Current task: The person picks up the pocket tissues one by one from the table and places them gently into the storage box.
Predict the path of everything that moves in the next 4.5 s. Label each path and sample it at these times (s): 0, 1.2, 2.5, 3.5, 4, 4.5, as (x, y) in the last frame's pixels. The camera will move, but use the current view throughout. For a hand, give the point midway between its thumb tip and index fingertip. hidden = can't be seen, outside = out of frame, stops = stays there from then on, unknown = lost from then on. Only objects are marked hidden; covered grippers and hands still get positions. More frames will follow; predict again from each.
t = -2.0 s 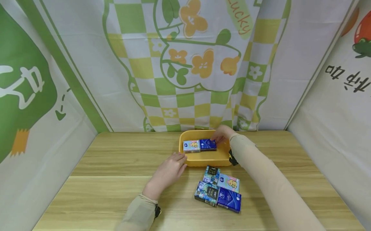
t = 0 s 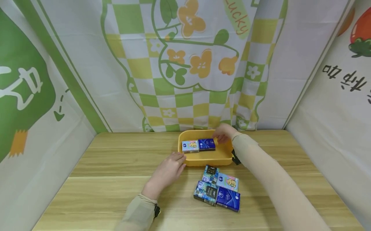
right hand: (209, 137) (212, 143) (226, 156) (227, 172) (227, 178) (226, 181)

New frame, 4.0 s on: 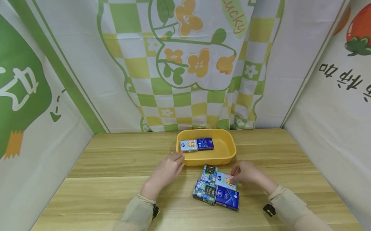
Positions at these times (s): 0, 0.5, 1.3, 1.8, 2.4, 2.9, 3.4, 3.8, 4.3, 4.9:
light blue cartoon tissue pack: (226, 181) (226, 181) (226, 181) (226, 181) (226, 182) (226, 181) (226, 180) (227, 178) (228, 176) (230, 171)
right hand: (225, 177) (225, 180) (225, 181) (225, 182) (226, 181) (225, 181) (225, 178) (226, 175) (227, 172) (228, 168)

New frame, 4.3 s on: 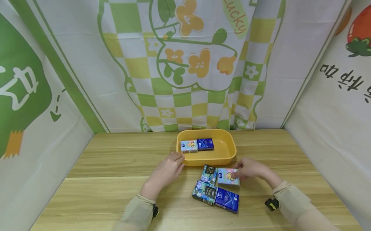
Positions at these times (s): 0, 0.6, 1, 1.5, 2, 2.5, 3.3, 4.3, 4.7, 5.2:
light blue cartoon tissue pack: (228, 176) (230, 171) (230, 166) (230, 162) (228, 154) (227, 150) (222, 143) stops
right hand: (227, 173) (228, 168) (227, 163) (227, 158) (225, 150) (224, 145) (220, 140) (220, 137) stops

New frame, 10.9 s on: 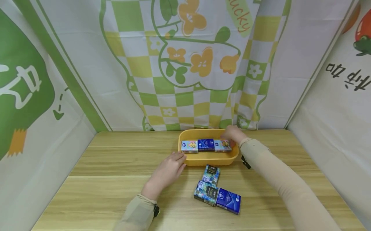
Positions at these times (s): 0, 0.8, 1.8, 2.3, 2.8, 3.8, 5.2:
right hand: (219, 138) (219, 138) (219, 142) (221, 149) (224, 156) (227, 185) (228, 199)

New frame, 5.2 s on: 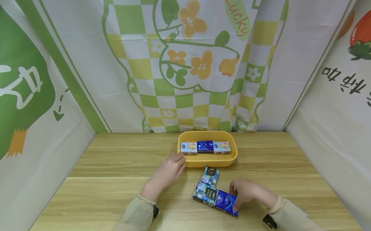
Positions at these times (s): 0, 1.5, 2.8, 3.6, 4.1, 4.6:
dark blue tissue pack: (227, 203) (229, 196) (222, 168) (214, 153) (208, 149) (203, 149)
right hand: (227, 200) (227, 192) (220, 164) (212, 150) (208, 147) (203, 146)

